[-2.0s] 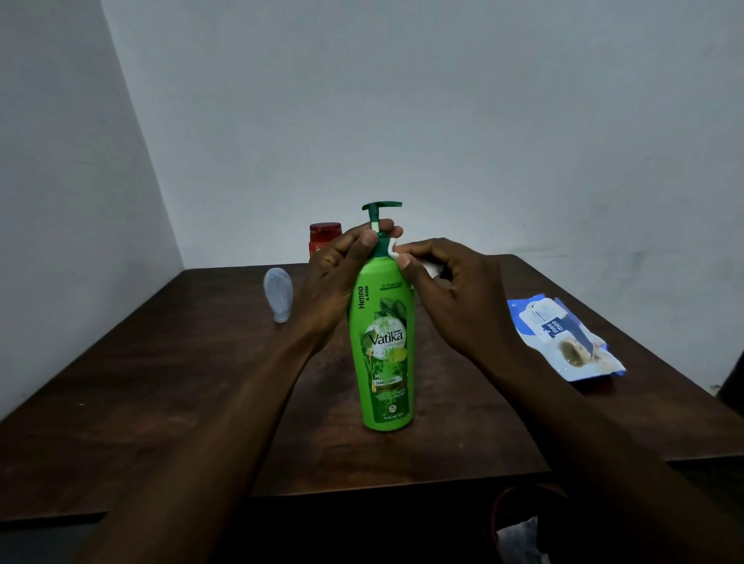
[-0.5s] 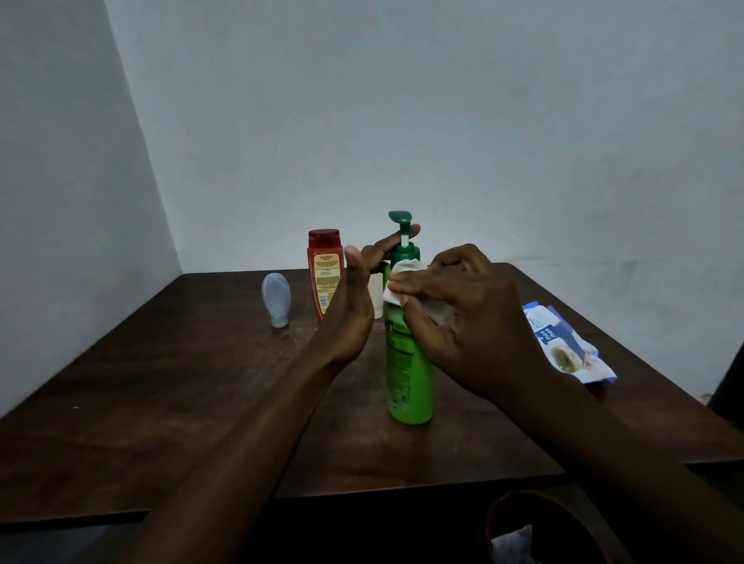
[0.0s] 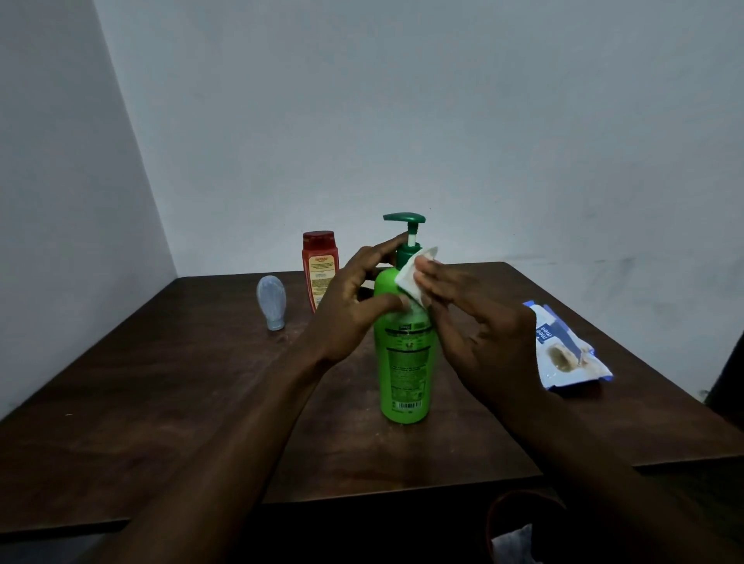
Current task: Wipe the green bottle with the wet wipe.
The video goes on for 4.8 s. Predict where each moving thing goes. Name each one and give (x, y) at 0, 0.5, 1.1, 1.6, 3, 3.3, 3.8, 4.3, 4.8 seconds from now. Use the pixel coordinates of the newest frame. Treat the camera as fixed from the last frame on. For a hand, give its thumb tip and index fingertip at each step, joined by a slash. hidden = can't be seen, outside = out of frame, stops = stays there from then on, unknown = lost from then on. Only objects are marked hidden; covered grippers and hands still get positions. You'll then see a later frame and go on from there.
white wet wipe: (413, 274) (413, 245) (415, 278) (423, 258) (421, 238) (414, 237) (400, 247) (406, 239) (403, 233)
left hand: (402, 295)/(407, 241) (413, 302)/(403, 264) (409, 305)/(410, 277) (414, 302)/(406, 263) (406, 306)/(386, 266) (405, 307)/(386, 270) stops
right hand: (432, 298)/(427, 268) (423, 259)/(427, 246) (396, 266)/(393, 251) (436, 261)/(428, 256) (418, 251)/(424, 231) (397, 247)/(416, 229) (407, 237)/(427, 220) (391, 250)/(427, 203) (410, 229)/(395, 209)

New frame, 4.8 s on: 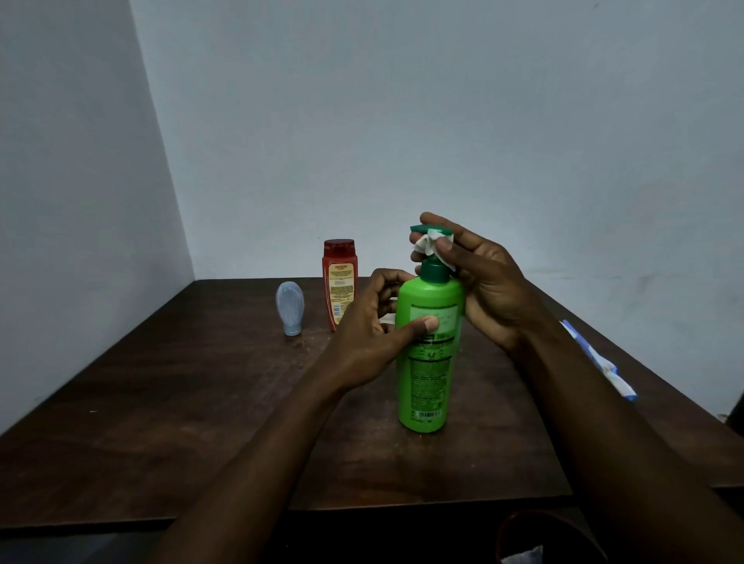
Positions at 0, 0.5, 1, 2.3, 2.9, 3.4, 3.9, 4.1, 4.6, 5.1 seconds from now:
green pump shampoo bottle: (427, 347) (427, 347) (430, 355) (419, 344) (391, 325) (408, 329) stops
white wet wipe: (431, 244) (445, 199) (455, 248) (464, 299) (450, 359) (472, 311) (453, 351) (470, 304) (436, 374) (456, 307)
left hand: (431, 318)/(414, 283) (436, 320)/(417, 283) (439, 344)/(418, 300) (417, 311)/(416, 278) (370, 274)/(375, 273) (374, 299)/(396, 295) (367, 304)/(391, 297) (372, 305)/(392, 299) (368, 307)/(389, 306) (374, 308)/(390, 309)
right hand: (440, 241)/(423, 220) (458, 193)/(445, 173) (461, 255)/(447, 231) (469, 318)/(470, 290) (458, 384)/(459, 368) (480, 346)/(482, 324) (474, 370)/(462, 356) (485, 332)/(481, 307) (453, 390)/(435, 383) (480, 337)/(473, 304)

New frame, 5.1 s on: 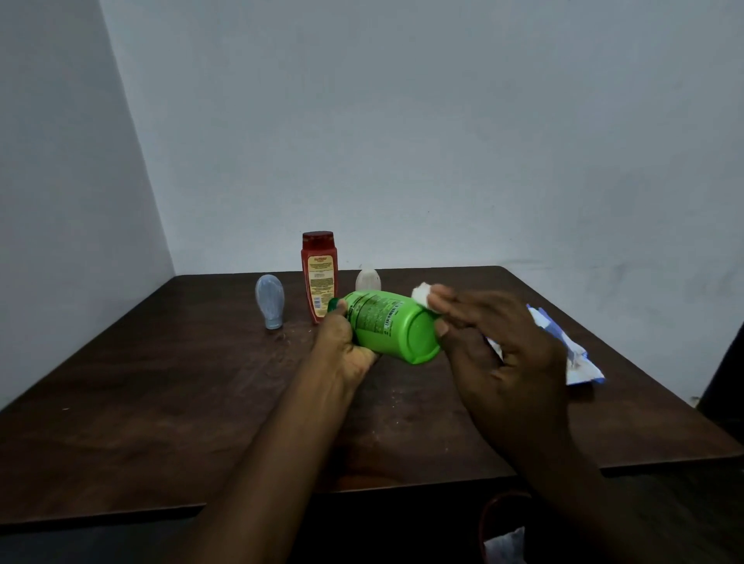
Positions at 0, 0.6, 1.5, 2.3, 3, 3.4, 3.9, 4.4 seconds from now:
green pump shampoo bottle: (386, 323) (384, 318) (387, 310) (390, 325) (391, 335) (384, 342) (366, 343) (354, 336)
white wet wipe: (422, 294) (433, 332) (474, 367) (416, 280) (423, 353) (414, 367) (389, 299) (387, 335)
left hand: (350, 300)/(368, 300) (353, 280)/(363, 276) (360, 264)/(353, 265) (382, 277)/(382, 261) (408, 296)/(377, 273) (412, 331)/(362, 289) (361, 332)/(358, 303) (340, 352)/(338, 321)
right hand: (446, 323)/(438, 291) (453, 351)/(437, 333) (486, 389)/(467, 371) (417, 290)/(414, 270) (419, 372)/(427, 360) (408, 383)/(417, 363) (385, 313)/(391, 294) (379, 350)/(388, 334)

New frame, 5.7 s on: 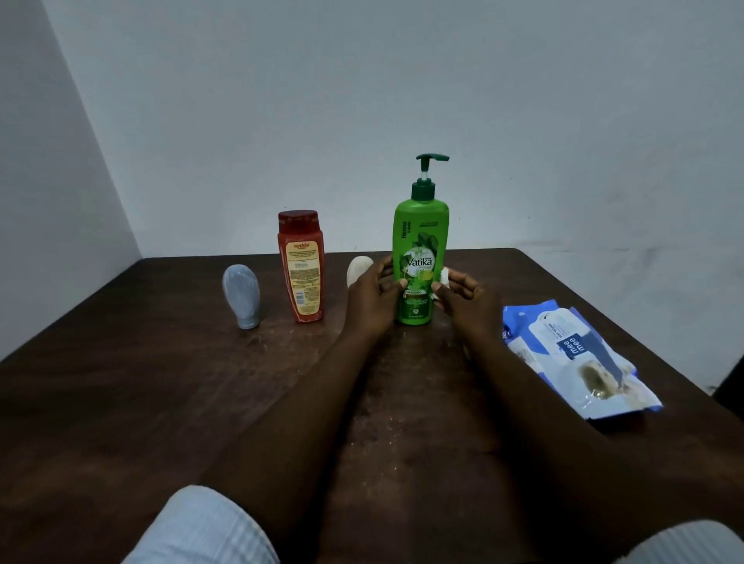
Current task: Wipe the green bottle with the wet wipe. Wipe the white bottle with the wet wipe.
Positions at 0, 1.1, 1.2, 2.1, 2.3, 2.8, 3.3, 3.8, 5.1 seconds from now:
white wet wipe: (443, 279) (456, 268) (454, 267) (438, 272) (409, 287) (357, 323) (338, 297) (342, 355) (357, 344)
small white squeeze bottle: (358, 272) (358, 272) (362, 285) (360, 283) (357, 294) (349, 327) (343, 327) (354, 320) (344, 313)
left hand: (402, 283)/(396, 258) (376, 295)/(358, 274) (372, 304)/(341, 283) (375, 310)/(353, 298) (372, 325)/(355, 310) (368, 367)/(352, 354) (361, 357)/(343, 344) (355, 365)/(348, 342) (358, 355)/(345, 339)
right hand: (433, 286)/(440, 272) (449, 270)/(462, 258) (448, 270)/(461, 257) (430, 277)/(444, 254) (407, 292)/(411, 278) (364, 338)/(358, 309) (361, 300)/(344, 289) (367, 363)/(344, 349) (370, 346)/(356, 324)

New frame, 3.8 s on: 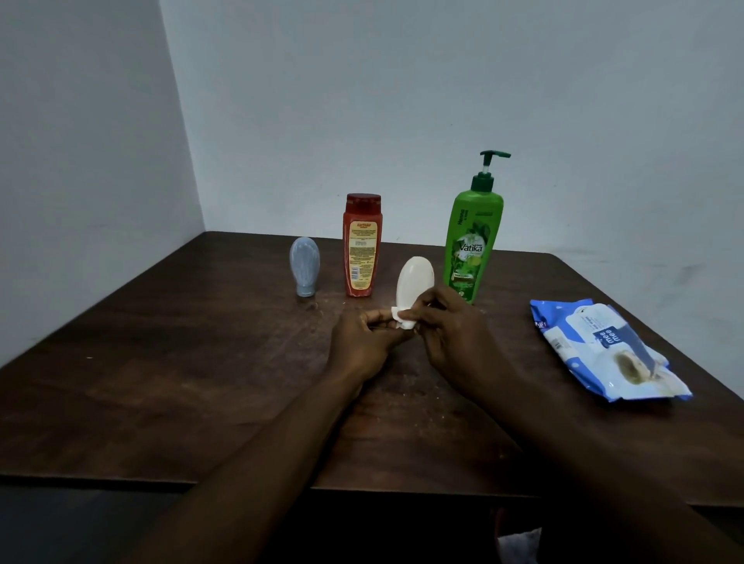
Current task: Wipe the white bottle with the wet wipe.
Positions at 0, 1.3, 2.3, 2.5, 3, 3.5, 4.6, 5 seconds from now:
white wet wipe: (402, 316) (418, 306) (389, 306) (387, 299) (441, 256) (422, 277) (407, 265) (395, 303)
small white squeeze bottle: (414, 288) (407, 280) (412, 276) (411, 273) (415, 280) (402, 264) (404, 279) (408, 270)
left hand: (410, 328)/(403, 310) (415, 318)/(401, 306) (404, 320)/(394, 304) (406, 316)/(393, 300) (416, 313)/(396, 296) (403, 298)/(397, 287) (388, 298)/(418, 291) (382, 284)/(424, 287)
right hand: (424, 325)/(405, 311) (429, 309)/(418, 289) (406, 325)/(392, 306) (408, 316)/(393, 299) (450, 253)/(435, 246) (429, 296)/(419, 278) (427, 275)/(406, 262) (416, 309)/(397, 292)

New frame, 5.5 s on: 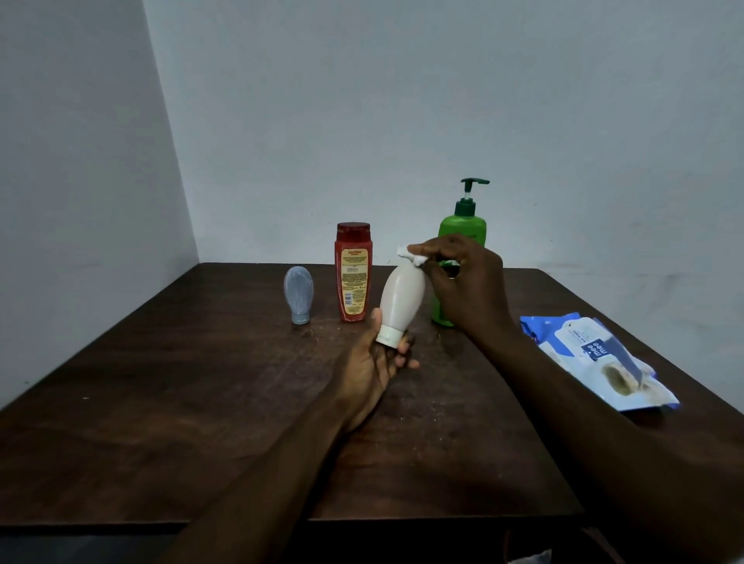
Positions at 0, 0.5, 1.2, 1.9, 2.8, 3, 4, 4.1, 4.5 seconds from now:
white wet wipe: (412, 256) (396, 302) (396, 292) (374, 304) (391, 267) (403, 259) (404, 323) (403, 317) (410, 288)
small white squeeze bottle: (401, 302) (386, 299) (390, 298) (388, 295) (395, 299) (396, 297) (394, 294) (388, 296) (394, 301)
left hand: (380, 310)/(411, 317) (366, 306)/(400, 312) (379, 303)/(407, 309) (378, 311)/(408, 311) (401, 315)/(403, 302) (401, 316)/(407, 309) (384, 313)/(376, 284) (383, 311)/(373, 275) (394, 309)/(384, 273)
right hand: (427, 258)/(418, 245) (411, 315)/(400, 294) (413, 297)/(403, 278) (394, 314)/(374, 301) (403, 262)/(389, 259) (419, 252)/(398, 252) (408, 320)/(407, 312) (407, 315)/(408, 306) (419, 284)/(411, 268)

